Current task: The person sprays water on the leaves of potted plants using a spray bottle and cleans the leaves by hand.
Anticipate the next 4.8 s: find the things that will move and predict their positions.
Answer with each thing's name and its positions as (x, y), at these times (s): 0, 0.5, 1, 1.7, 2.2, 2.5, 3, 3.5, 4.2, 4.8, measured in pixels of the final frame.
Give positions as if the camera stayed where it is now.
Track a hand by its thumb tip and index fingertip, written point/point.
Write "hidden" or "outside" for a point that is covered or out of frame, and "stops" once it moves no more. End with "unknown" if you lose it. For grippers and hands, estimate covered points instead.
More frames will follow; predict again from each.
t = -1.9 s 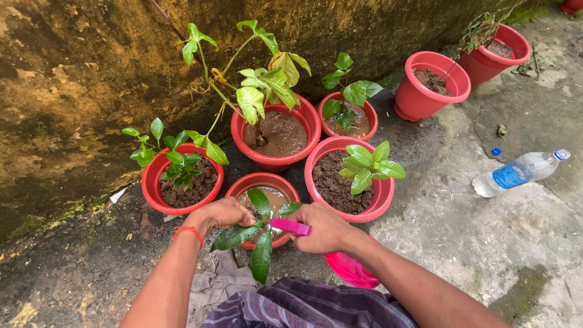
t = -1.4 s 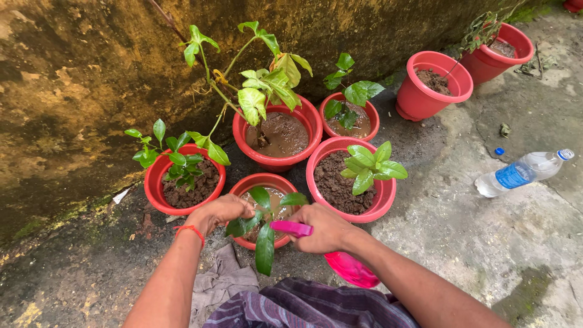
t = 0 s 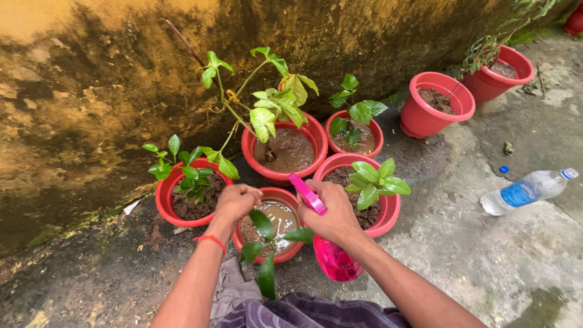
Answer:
pink spray bottle: (332, 251) (305, 241) (305, 252) (315, 251) (308, 242) (312, 241) (310, 238) (316, 237) (307, 231) (314, 232)
left hand: (256, 192)/(259, 192) (214, 166)/(214, 139) (239, 156)/(237, 160) (241, 153)/(242, 153) (242, 126)/(239, 135) (252, 107)/(263, 135) (243, 88)/(251, 113) (255, 84)/(259, 112) (268, 68)/(252, 62) (250, 70)/(248, 74)
right hand: (303, 207)/(307, 206) (275, 189)/(277, 189) (273, 208)/(276, 205) (287, 200)/(289, 200) (290, 181)/(292, 182) (291, 182)/(295, 183) (295, 178)/(296, 179) (299, 176)/(301, 179) (297, 168)/(299, 170) (301, 173)/(302, 173)

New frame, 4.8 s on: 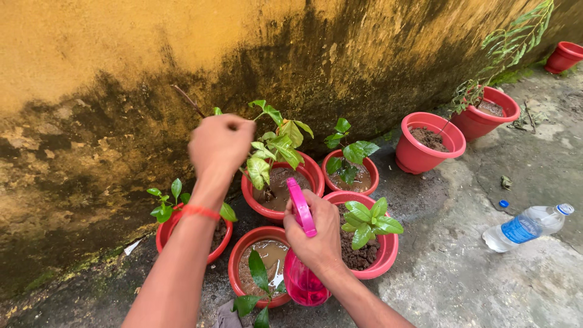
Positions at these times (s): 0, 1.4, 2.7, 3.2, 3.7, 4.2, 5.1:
pink spray bottle: (304, 272) (271, 270) (312, 295) (307, 275) (316, 261) (325, 268) (319, 274)
left hand: (245, 125)/(244, 126) (216, 141)/(230, 149) (234, 194)/(240, 190) (254, 199)/(249, 196) (288, 150)/(283, 161) (274, 172)/(276, 171) (272, 182)/(266, 178)
right hand: (291, 215)/(292, 214) (256, 212)/(257, 212) (280, 242)/(281, 244) (292, 214)/(294, 215) (311, 201)/(312, 201) (310, 211)/(312, 213) (305, 218)/(306, 218)

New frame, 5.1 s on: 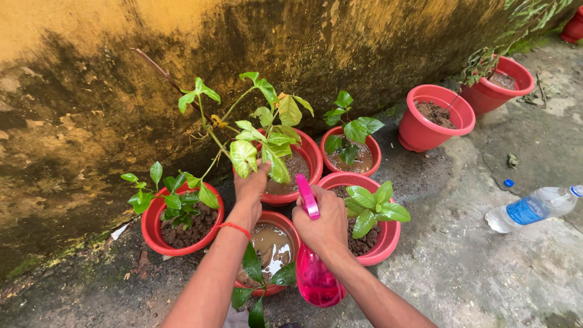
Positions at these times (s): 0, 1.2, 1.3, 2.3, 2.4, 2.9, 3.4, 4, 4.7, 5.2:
pink spray bottle: (317, 270) (318, 252) (319, 251) (321, 260) (319, 258) (316, 262) (312, 259) (303, 271) (291, 277) (294, 280)
left hand: (268, 164)/(261, 160) (283, 91)/(270, 94) (273, 91)/(272, 93) (269, 159)/(268, 153) (266, 162)/(267, 156) (258, 168)/(258, 163) (261, 170)/(261, 164) (265, 184)/(265, 175) (197, 188)/(188, 177) (230, 198)/(227, 192)
right hand: (302, 207)/(303, 207) (314, 186)/(316, 186) (314, 186)/(317, 186) (295, 198)/(296, 199) (294, 193)/(297, 195) (291, 195)/(294, 200) (288, 193)/(290, 196) (280, 211)/(282, 210) (262, 220)/(264, 220) (264, 227)/(265, 226)

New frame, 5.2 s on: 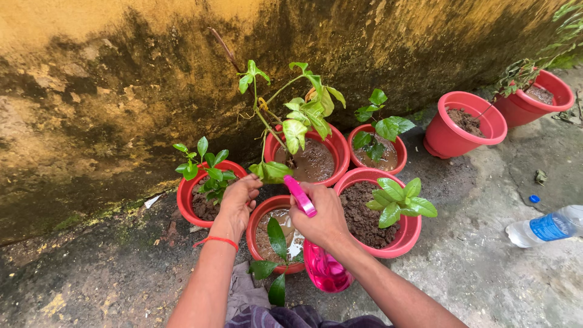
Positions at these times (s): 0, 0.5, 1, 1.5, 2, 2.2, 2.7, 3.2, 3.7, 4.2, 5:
pink spray bottle: (322, 261) (328, 266) (331, 269) (324, 266) (316, 269) (314, 266) (309, 267) (290, 272) (286, 271) (287, 269) (279, 273)
left hand: (258, 181)/(255, 175) (260, 184)/(256, 182) (264, 185)/(254, 183) (268, 189)/(248, 180) (267, 197)/(249, 179) (265, 196)/(248, 182) (220, 204)/(217, 198) (202, 194)/(203, 187) (205, 187)/(205, 184) (209, 192)/(206, 186) (199, 193)/(199, 189)
right hand: (298, 208)/(299, 207) (298, 216)/(301, 213) (301, 217)/(301, 218) (297, 208)/(298, 206) (281, 216)/(279, 214) (281, 213)/(283, 213) (276, 216)/(277, 217) (252, 226)/(249, 221) (249, 227)/(246, 220) (253, 222)/(248, 211) (241, 229)/(237, 220)

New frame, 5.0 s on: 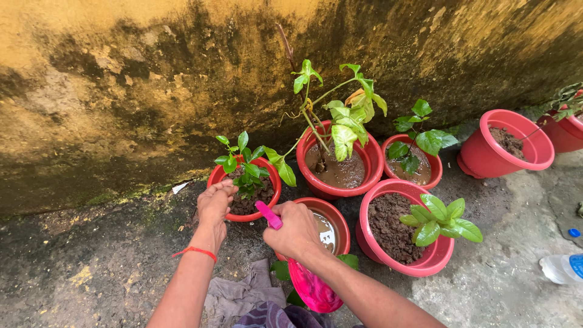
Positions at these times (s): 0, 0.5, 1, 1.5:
left hand: (232, 187)/(231, 182) (241, 172)/(242, 174) (249, 174)/(250, 174) (229, 174)/(231, 170)
right hand: (275, 229)/(271, 219) (282, 216)/(279, 212) (280, 216)/(280, 215) (285, 215)/(282, 213)

